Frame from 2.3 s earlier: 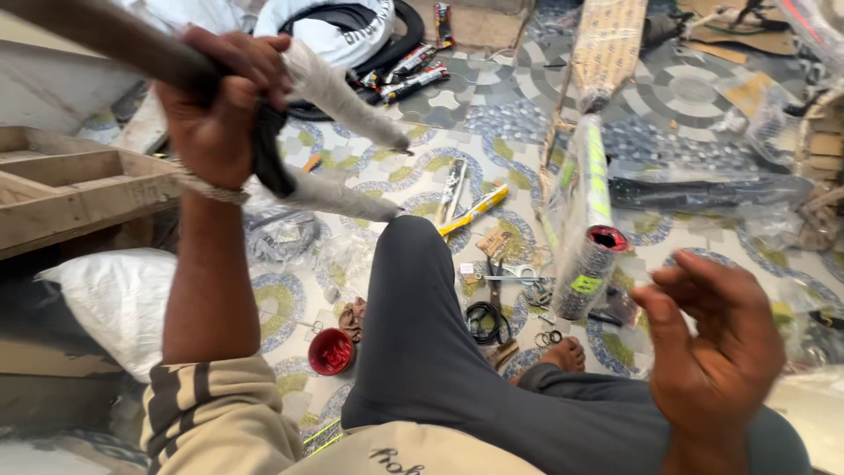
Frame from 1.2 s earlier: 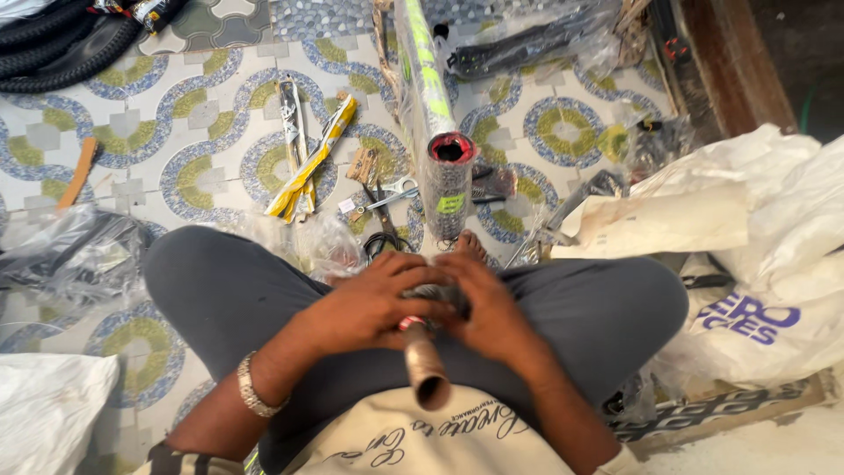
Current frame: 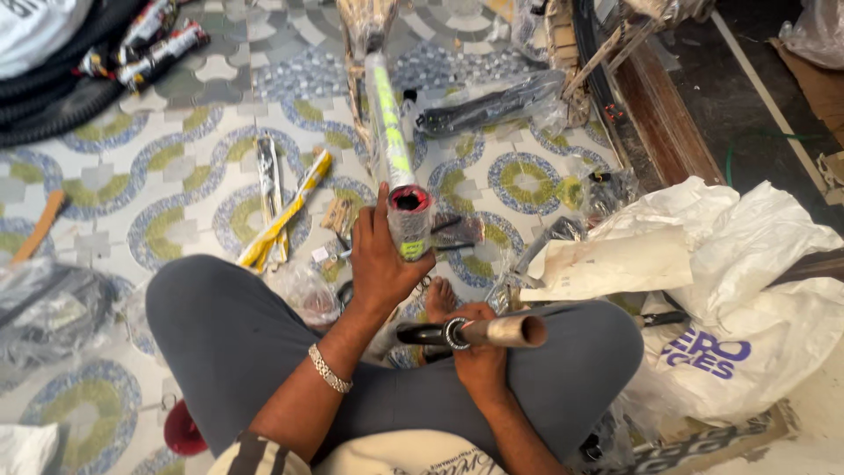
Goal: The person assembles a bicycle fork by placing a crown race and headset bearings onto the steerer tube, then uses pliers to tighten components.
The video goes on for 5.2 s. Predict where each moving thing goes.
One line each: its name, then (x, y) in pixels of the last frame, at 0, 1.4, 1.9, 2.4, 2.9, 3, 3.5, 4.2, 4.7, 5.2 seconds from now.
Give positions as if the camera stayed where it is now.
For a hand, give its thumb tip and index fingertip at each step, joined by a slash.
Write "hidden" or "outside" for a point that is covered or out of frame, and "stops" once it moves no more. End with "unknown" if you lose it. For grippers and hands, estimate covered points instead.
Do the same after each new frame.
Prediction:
bicycle fork with wrapped legs: (459, 332) (388, 256) (387, 252) (397, 255) (401, 272) (404, 276) (425, 253) (459, 155) (464, 189) (444, 214)
plastic-wrapped bicycle frame with neon green lettering: (390, 132) hidden hidden hidden (387, 127) (387, 129) (403, 139) (412, 121) (405, 119) (375, 40)
right hand: (451, 328)/(450, 320) (392, 267)/(393, 242) (391, 262)/(391, 235) (396, 266)/(399, 242) (402, 280)/(406, 262) (403, 281)/(407, 265) (408, 250)/(414, 230) (416, 227)/(420, 223) (415, 237)/(418, 210) (413, 241)/(414, 211)

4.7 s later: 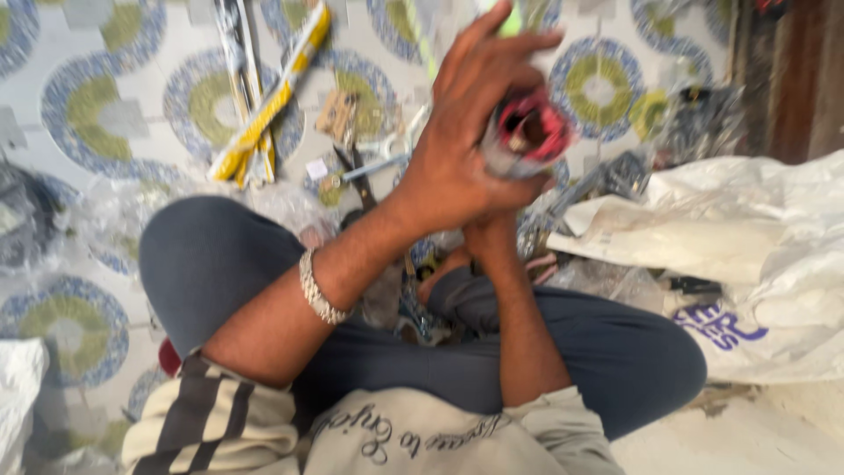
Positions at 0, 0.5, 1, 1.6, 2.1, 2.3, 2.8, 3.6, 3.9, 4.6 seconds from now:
bicycle fork with wrapped legs: (530, 132) (493, 163) (495, 163) (481, 136) (512, 123) (530, 130) (485, 131) (470, 170) (415, 223) (369, 259)
plastic-wrapped bicycle frame with neon green lettering: (508, 92) outside outside (466, 47) (494, 142) (503, 175) (466, 179) (451, 205) (434, 92) (406, 61)
left hand: (540, 178)/(538, 91) (519, 196)/(516, 118) (516, 194)/(518, 121) (497, 193)/(501, 107) unknown
right hand: (448, 187)/(459, 150) (444, 192)/(453, 153) (448, 199)/(471, 158) (437, 190)/(441, 165) (444, 176)/(457, 156) (445, 178)/(467, 151) (425, 177)/(445, 156) (405, 225)/(432, 176) (466, 208)/(469, 184) (433, 201)/(422, 196)

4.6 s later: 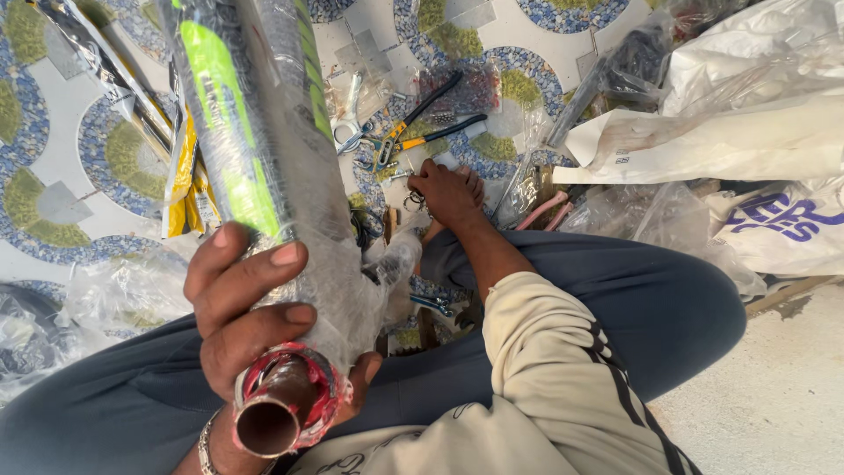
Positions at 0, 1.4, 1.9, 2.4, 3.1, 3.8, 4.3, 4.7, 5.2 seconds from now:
bicycle fork with wrapped legs: (274, 412) (364, 250) (374, 240) (404, 210) (411, 214) (356, 286) (291, 390) (283, 423) (319, 366)
plastic-wrapped bicycle frame with neon green lettering: (237, 119) outside outside outside outside (241, 155) (256, 186) (258, 172) (253, 152)
silver caged ball bearing ring: (415, 198) (466, 130) (392, 219) (375, 246) (392, 232) (354, 300) (297, 375) (298, 402) (320, 361)
left hand: (379, 344)/(295, 321) (405, 310)/(363, 211) (309, 271)/(384, 175) (428, 270)/(400, 166) (389, 252)/(401, 172) (300, 313)/(337, 229) outside/(334, 303) (395, 369)/(326, 335) (390, 363)/(338, 307)
right hand: (415, 180)/(401, 178) (487, 140)/(510, 125) (426, 247)/(419, 237) (415, 278)/(406, 247) (416, 268)/(379, 191) (543, 180)/(535, 109) (431, 200)/(427, 180) (410, 223)/(427, 187) (414, 222)/(440, 168)

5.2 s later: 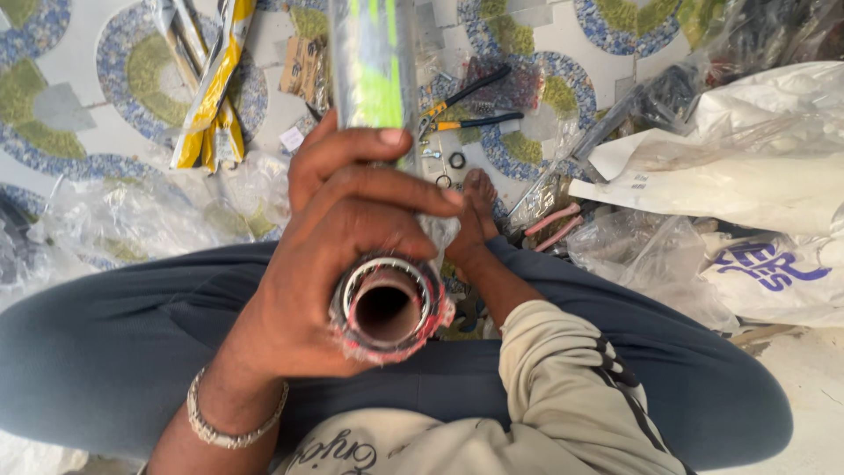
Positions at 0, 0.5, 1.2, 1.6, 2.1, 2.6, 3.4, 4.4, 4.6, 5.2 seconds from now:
bicycle fork with wrapped legs: (385, 307) (413, 233) (457, 183) (458, 186) (472, 189) (475, 179) (465, 191) (462, 193) (462, 194) (464, 200)
plastic-wrapped bicycle frame with neon green lettering: (372, 73) (411, 278) outside outside outside outside outside outside outside outside
silver caged ball bearing ring: (386, 303) (409, 242) (450, 194) (448, 191) (452, 196) (446, 194) hidden hidden hidden hidden
black threaded headset race: hidden (497, 140) (547, 198) (481, 196) (482, 212) (474, 190) (463, 196) (460, 200) stops
left hand: (451, 320)/(422, 251) (460, 264)/(428, 213) (495, 252)/(470, 165) (473, 238)/(483, 142) (477, 240)/(489, 148) (471, 242)/(483, 129) (418, 240)/(465, 137) (415, 242)/(470, 127) (418, 242)/(471, 130) (414, 248)/(478, 134)
right hand: (431, 206)/(468, 159) (486, 141)/(496, 123) (539, 244)/(579, 221) (479, 243)/(494, 217) (484, 263)/(492, 226) (467, 261)/(486, 122) (459, 260)/(495, 108) (465, 260)/(492, 111) (470, 260)/(490, 104) (476, 266)/(491, 109)

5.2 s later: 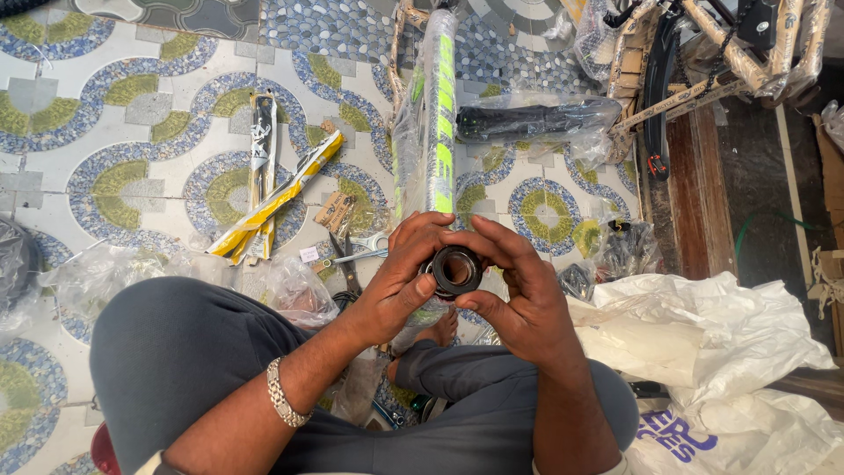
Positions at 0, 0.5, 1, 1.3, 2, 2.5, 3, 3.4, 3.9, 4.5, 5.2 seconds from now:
bicycle fork with wrapped legs: (455, 270) (455, 269) (456, 268) (462, 266) (473, 261) (471, 260) stops
left hand: (429, 282)/(462, 244) (429, 283)/(463, 243) (430, 277)/(461, 238) (445, 285)/(467, 247) (458, 280)/(475, 248) (454, 280)/(473, 249) (455, 280)/(472, 251) (451, 281)/(468, 250) (450, 277)/(467, 246) (454, 277)/(469, 253) (443, 277)/(462, 237)
right hand: (461, 306)/(477, 219) (455, 307)/(481, 219) (452, 314)/(477, 217) (460, 305)/(449, 232) (470, 299)/(450, 232) (467, 297)/(455, 233) (446, 311)/(448, 226) (462, 297)/(450, 235) (458, 296)/(450, 230) (435, 304)/(481, 242) (527, 263)/(509, 198)

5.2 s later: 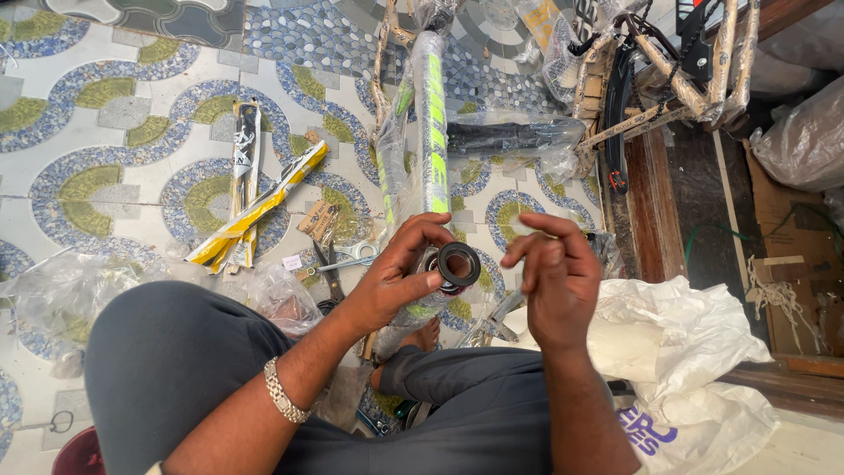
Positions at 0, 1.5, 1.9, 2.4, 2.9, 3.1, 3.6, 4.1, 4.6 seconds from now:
bicycle fork with wrapped legs: (456, 265) (436, 268) (431, 267) (420, 269) (416, 269) (417, 268) (435, 261) (447, 268) (447, 268)
black threaded headset race: (458, 265) (442, 269) (439, 268) (430, 269) (422, 270) (428, 268) (446, 265) stops
left hand: (437, 279)/(452, 242) (439, 307)/(425, 217) (435, 306)/(422, 217) (426, 308)/(415, 220) (424, 307)/(414, 221) (422, 304)/(412, 220) (435, 299)/(422, 212) (445, 302)/(434, 212) (451, 308)/(438, 211)
right hand: (519, 263)/(499, 205) (541, 277)/(505, 223) (517, 284)/(481, 231) (486, 275)/(474, 236) (509, 273)/(482, 262) (446, 283)/(449, 240) (440, 302)/(422, 221) (450, 286)/(432, 239) (450, 307)/(421, 230)

